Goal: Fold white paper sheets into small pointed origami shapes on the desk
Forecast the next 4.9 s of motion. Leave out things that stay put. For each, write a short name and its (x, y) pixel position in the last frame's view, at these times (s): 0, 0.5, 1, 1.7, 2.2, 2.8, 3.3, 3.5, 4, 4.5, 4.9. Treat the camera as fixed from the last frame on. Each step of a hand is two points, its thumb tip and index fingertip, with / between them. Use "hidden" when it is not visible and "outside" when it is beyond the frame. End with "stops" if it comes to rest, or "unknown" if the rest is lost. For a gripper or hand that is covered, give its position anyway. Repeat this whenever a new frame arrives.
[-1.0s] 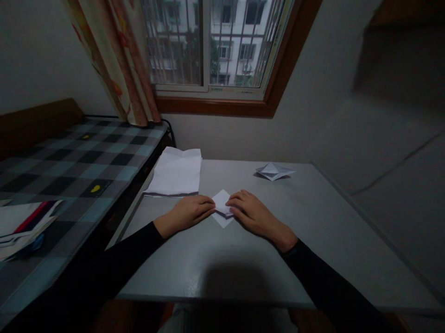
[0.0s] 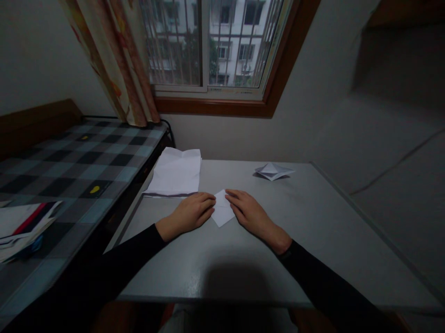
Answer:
white origami paper boat: (222, 208) (220, 208) (222, 210) (222, 211) (222, 196) (221, 206) (222, 208) (222, 212) stops
left hand: (213, 210)/(217, 205) (217, 226)/(222, 199) (213, 208)/(216, 205) (212, 209)/(214, 193) (209, 205)/(215, 202) (212, 210)/(212, 209) (210, 207)/(214, 196) (210, 208)/(214, 207) (212, 223)/(221, 213) (216, 235)/(227, 208) (215, 218)/(222, 210)
right hand: (231, 205)/(221, 197) (222, 218)/(221, 194) (230, 208)/(223, 195) (232, 208)/(230, 198) (235, 203)/(230, 205) (232, 205)/(226, 199) (233, 205)/(227, 194) (233, 207)/(226, 208) (235, 217)/(219, 203) (229, 219)/(227, 197) (229, 212)/(224, 203)

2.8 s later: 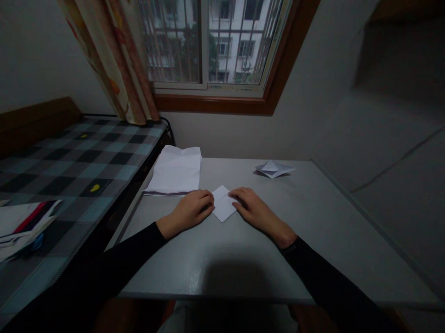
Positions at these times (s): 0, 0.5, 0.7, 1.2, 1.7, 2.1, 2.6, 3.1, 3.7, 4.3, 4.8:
white origami paper boat: (222, 203) (223, 205) (223, 210) (225, 213) (226, 211) (226, 212) (224, 215) (223, 214) (228, 218) (224, 206) (225, 202)
left hand: (213, 208)/(214, 206) (212, 205)/(215, 194) (212, 206)/(216, 205) (213, 221)/(222, 211) (218, 232)/(228, 205) (217, 216)/(224, 208) (216, 213)/(223, 207) (222, 221)/(220, 207) (217, 210)/(218, 208) (218, 218)/(216, 213) (218, 208)/(218, 200)
right hand: (233, 203)/(227, 196) (235, 203)/(229, 191) (235, 205)/(228, 205) (236, 214)/(221, 200) (230, 216)/(228, 194) (231, 209)/(225, 201) (227, 216)/(228, 208) (224, 221)/(227, 208) (232, 230)/(224, 214) (227, 221)/(224, 208) (230, 210)/(233, 209)

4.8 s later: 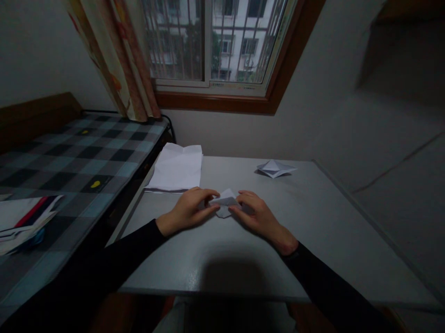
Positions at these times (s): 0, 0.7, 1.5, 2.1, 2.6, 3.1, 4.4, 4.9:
left hand: (218, 207)/(218, 199) (219, 203)/(223, 200) (221, 203)/(217, 206) (219, 200)/(221, 195) (218, 201)/(223, 196) (224, 201)/(223, 201) (216, 195)/(211, 194) (217, 197)/(211, 199)
right hand: (230, 209)/(232, 209) (230, 208)/(229, 196) (226, 209)/(226, 207) (227, 214)/(224, 198) (231, 204)/(226, 205) (227, 201)/(227, 203) (235, 197)/(239, 191) (233, 198)/(235, 198)

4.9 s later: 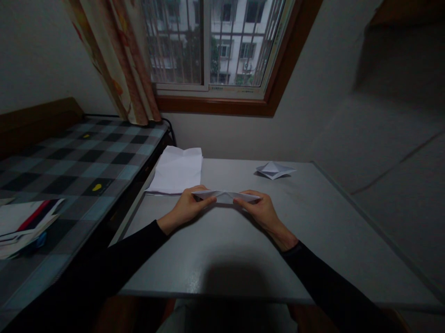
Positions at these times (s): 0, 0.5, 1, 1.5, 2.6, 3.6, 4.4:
white origami paper boat: (225, 197) (238, 198) (273, 187) (270, 186) (282, 185) stops
creased white paper sheet: (178, 170) (178, 170) (178, 170) (178, 170) (178, 170) (180, 172) (196, 186)
left hand: (217, 199)/(212, 201) (215, 204)/(216, 198) (213, 210)/(216, 204) (213, 210)/(217, 205) (215, 210)/(219, 206) (187, 192)/(182, 192) (216, 216)/(215, 214)
right hand: (233, 200)/(236, 199) (259, 192)/(253, 189) (288, 196)/(282, 181) (275, 191)/(274, 189) (244, 214)/(235, 196) (237, 210)/(231, 192) (240, 202)/(237, 185)

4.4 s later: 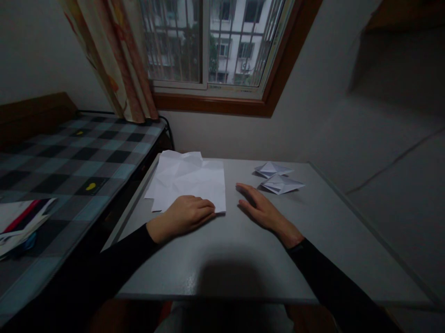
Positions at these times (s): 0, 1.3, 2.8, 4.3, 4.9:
creased white paper sheet: (195, 185) (222, 186) (218, 206) (218, 203) (223, 204)
left hand: (215, 216)/(214, 214) (195, 195)/(197, 195) (200, 195)/(200, 187) (192, 190)/(194, 190) (194, 212)/(211, 201)
right hand: (240, 202)/(236, 185) (238, 210)/(232, 196) (247, 195)/(247, 184) (242, 214)/(228, 205) (244, 216)/(233, 198)

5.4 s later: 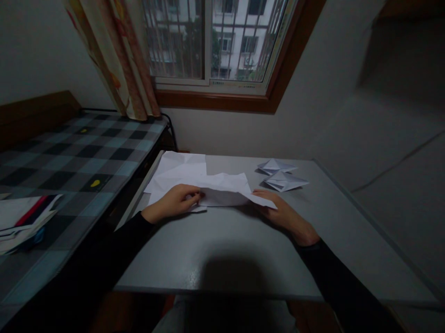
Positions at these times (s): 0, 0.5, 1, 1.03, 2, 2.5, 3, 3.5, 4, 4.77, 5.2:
creased white paper sheet: (227, 190) (229, 194) (227, 196) (226, 196) (228, 196) (226, 196) (230, 211) (226, 234) (227, 207) (231, 206) (226, 207)
left hand: (202, 197)/(202, 204) (205, 195)/(201, 197) (211, 206)/(222, 197) (212, 206)/(222, 197) (208, 203)/(209, 198) (205, 195)/(206, 189) (210, 197)/(212, 196) (218, 205)/(221, 203) (206, 192)/(208, 185) (220, 224)/(228, 201) (219, 224)/(228, 199)
right hand: (251, 205)/(244, 205) (245, 200)/(254, 173) (231, 217)/(224, 193) (230, 220)/(224, 195) (242, 202)/(244, 195) (239, 212)/(237, 213) (243, 201)/(239, 197) (237, 207)/(236, 198) (248, 196)/(253, 199) (246, 199)/(248, 183) (229, 218)/(225, 195)

